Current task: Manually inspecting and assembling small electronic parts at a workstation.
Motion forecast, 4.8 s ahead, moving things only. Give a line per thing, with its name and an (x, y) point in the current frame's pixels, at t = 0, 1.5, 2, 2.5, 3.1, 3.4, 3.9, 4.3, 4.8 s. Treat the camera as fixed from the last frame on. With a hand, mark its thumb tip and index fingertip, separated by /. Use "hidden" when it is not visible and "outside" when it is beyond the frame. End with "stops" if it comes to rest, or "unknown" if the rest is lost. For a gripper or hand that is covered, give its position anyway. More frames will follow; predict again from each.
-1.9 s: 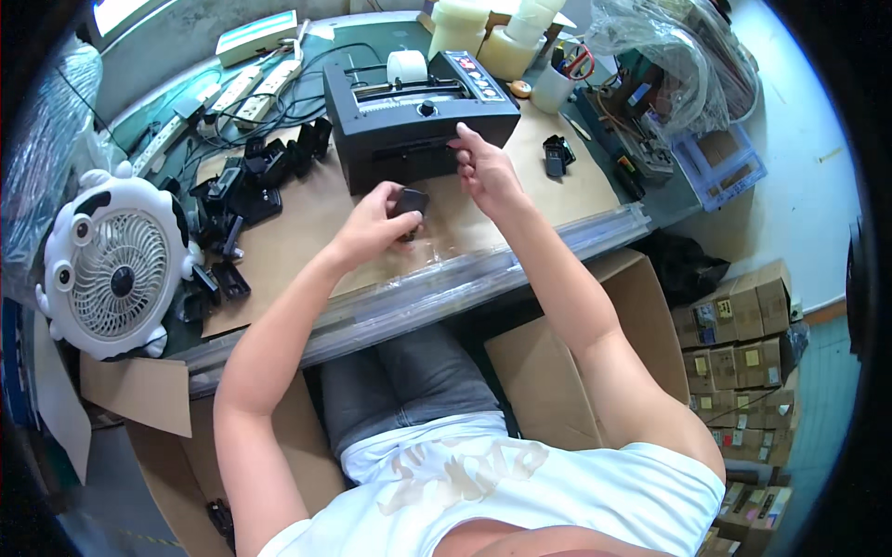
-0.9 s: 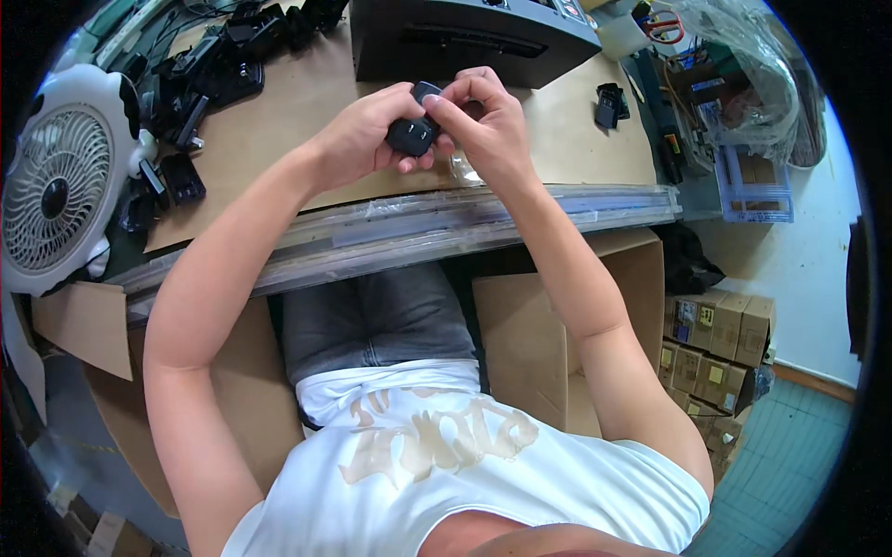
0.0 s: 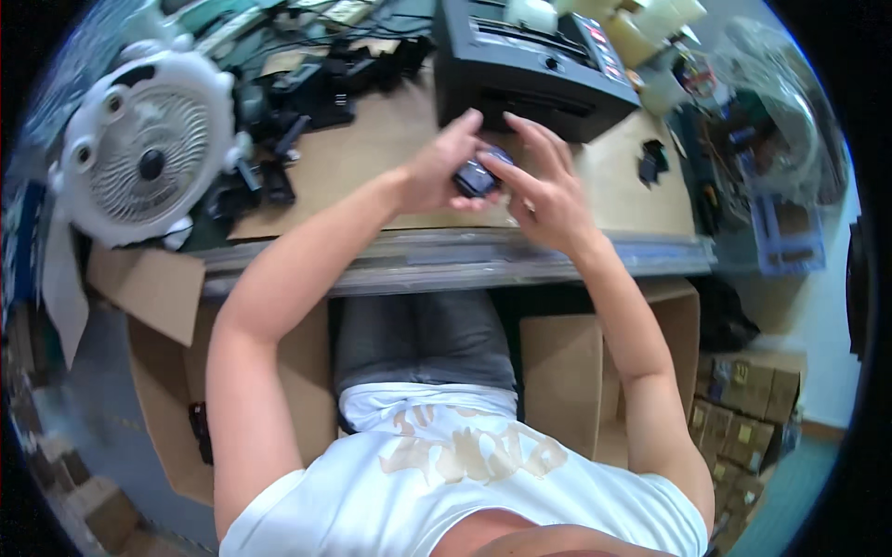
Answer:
black plug adapter: (479, 173) (641, 168) stops
black plug adapter: hidden (466, 165) (485, 154) (483, 152) (486, 160) (482, 162) (597, 164) (621, 162) (621, 162)
left hand: (485, 128)/(506, 160) (458, 167)/(455, 162) (488, 163)/(481, 136) (496, 180)/(493, 162) (485, 161)/(501, 164) (478, 156)/(492, 162) (381, 83)/(379, 65) (379, 118)/(383, 91) (470, 195)/(517, 153)
right hand: (512, 183)/(491, 156) (578, 110)/(569, 117) (522, 139)/(524, 143) (504, 148)/(505, 150) (495, 151)/(500, 149) (509, 152)/(509, 139) (600, 173)/(603, 169) (611, 89)/(619, 79) (580, 115)/(570, 119)

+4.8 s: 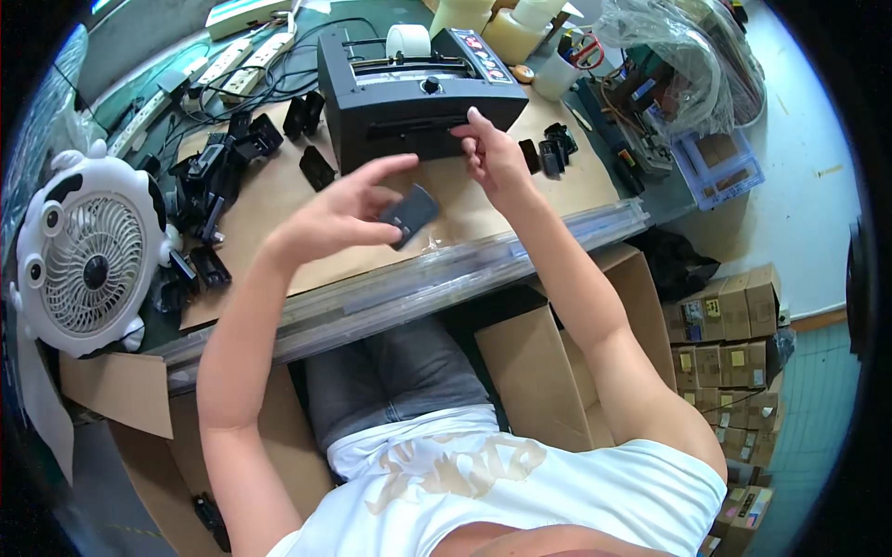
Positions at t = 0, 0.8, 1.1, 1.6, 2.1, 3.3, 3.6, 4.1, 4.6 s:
black plug adapter: (408, 216) (413, 198) (411, 200) (404, 204) (402, 208) (522, 161) stops
black plug adapter: (318, 168) (318, 168) (318, 168) (318, 168) (318, 168) (328, 182) (357, 208) (381, 205) (385, 208)
left hand: (385, 238)/(419, 185) (405, 225)/(416, 202) (403, 221)/(421, 200) (400, 203)/(419, 206) (396, 204)/(412, 208) (318, 199)/(308, 188) (354, 208)/(352, 206) (383, 193)/(399, 202) (386, 201)/(401, 201)
right hand: (474, 129)/(466, 136) (431, 179)/(436, 186) (422, 185)/(428, 192) (414, 194)/(423, 198) (417, 204)/(411, 184) (505, 112)/(505, 112) (459, 129)/(453, 137) (401, 190)/(406, 196) (395, 198)/(404, 197)

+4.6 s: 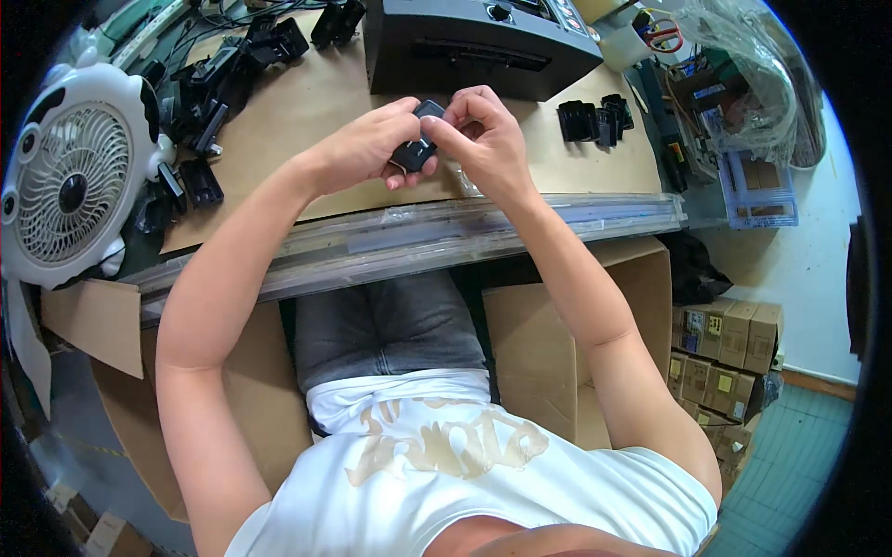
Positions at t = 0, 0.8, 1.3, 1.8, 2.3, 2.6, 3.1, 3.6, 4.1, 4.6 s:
black plug adapter: (573, 121) (573, 121) (573, 121) (573, 121) (573, 121) (573, 121) (573, 121) (573, 121) (573, 121) (603, 137)
black plug adapter: (418, 136) (524, 122) (561, 121) (561, 121) (561, 121) (561, 121) (561, 121) (561, 121) (561, 121) (592, 136)
black plug adapter: hidden (623, 110) (623, 110) (623, 110) (634, 121) (609, 125) (618, 107) hidden hidden hidden
left hand: (420, 129)/(438, 132) (418, 120)/(430, 140) (416, 135)/(418, 146) (415, 139)/(419, 147) (414, 141)/(417, 150) (412, 140)/(416, 149) (414, 144)/(417, 153) (413, 144)/(416, 153) stops
right hand: (432, 128)/(441, 128) (527, 142)/(532, 133) (599, 110)/(610, 124) (599, 122)/(615, 134) (625, 121)/(621, 129) (601, 131)/(600, 138) (616, 113)/(629, 103) (600, 122)/(596, 110) (614, 114)/(620, 104) (605, 140)/(613, 128)

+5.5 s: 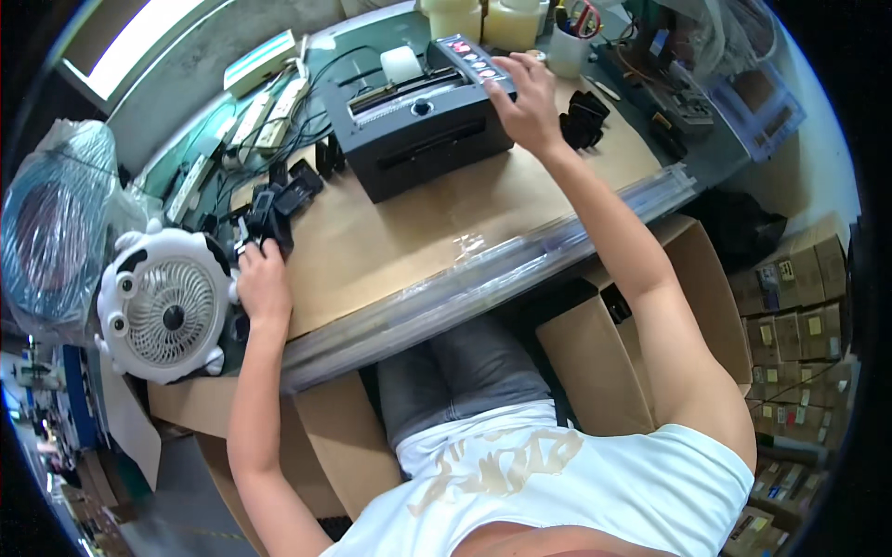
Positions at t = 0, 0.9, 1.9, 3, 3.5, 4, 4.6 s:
black plug adapter: hidden (406, 228) (404, 233) (559, 137) (566, 136) (574, 135) (574, 135)
black plug adapter: hidden (312, 283) (312, 283) (312, 283) (306, 279) (301, 275) (425, 216)
piece of clear film: hidden (438, 184) (418, 204) hidden hidden hidden hidden
left hand: (275, 264)/(267, 256) (407, 204)/(432, 212) (414, 213)/(435, 219) (370, 425)/(460, 362) (334, 283)/(322, 255) (308, 284)/(303, 265) (428, 221)/(440, 213)
right hand: (489, 85)/(496, 64) (447, 168)/(449, 172) (426, 212)/(434, 207) (570, 141)/(573, 130) (515, 89)/(509, 73) (491, 109)/(496, 101) (465, 132)/(463, 145)

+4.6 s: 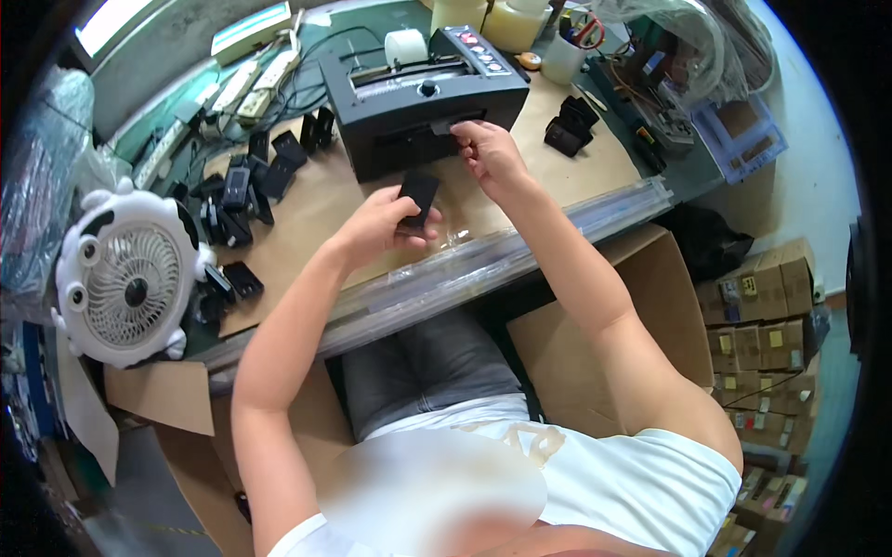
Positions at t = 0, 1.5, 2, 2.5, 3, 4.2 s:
black plug adapter: (415, 201) (420, 202) (425, 200) (423, 211) (544, 146) (551, 140)
black plug adapter: (276, 177) (276, 177) (276, 177) (276, 177) (265, 162) (401, 203)
piece of clear film: (442, 127) (424, 186) (427, 183) hidden hidden hidden
left hand: (416, 207)/(427, 201) (413, 195)/(434, 200) (418, 197)/(432, 204) (418, 196)/(435, 218) (291, 181)/(278, 153) (403, 231)/(411, 184)
right hand: (465, 122)/(460, 135) (431, 187)/(437, 190) (427, 191)/(432, 187) (452, 208)/(429, 191) (554, 154)/(559, 149) (451, 143)/(448, 149)

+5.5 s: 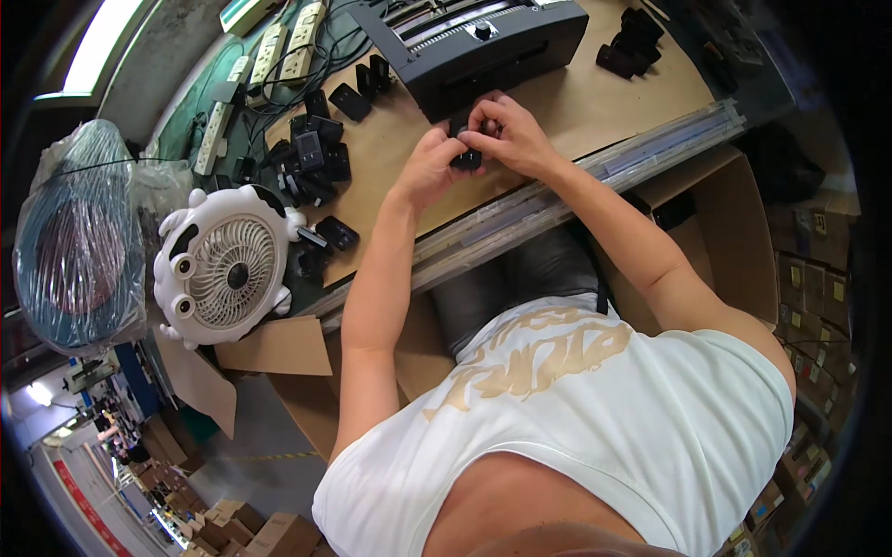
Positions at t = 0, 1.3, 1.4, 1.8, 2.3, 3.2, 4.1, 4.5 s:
black plug adapter: (466, 145) (617, 58) (617, 67) (617, 67) (617, 67) (617, 67) (617, 67) hidden
black plug adapter: (350, 102) (345, 100) (347, 99) (360, 129) (463, 156) (465, 153) (511, 125) (608, 79)
left hand: (466, 148)/(481, 130) (355, 105)/(334, 96) (358, 103)/(336, 93) (366, 133)/(343, 114) (452, 166)/(448, 149) (458, 133)/(484, 134) (441, 126)/(453, 130) (371, 100)/(350, 96)
right hand: (468, 138)/(475, 134) (612, 51)/(615, 41) (599, 32)/(602, 20) (557, 9)/outside (514, 64)/(514, 74) (475, 139)/(483, 143) (535, 128)/(523, 114) (595, 42)/(598, 26)

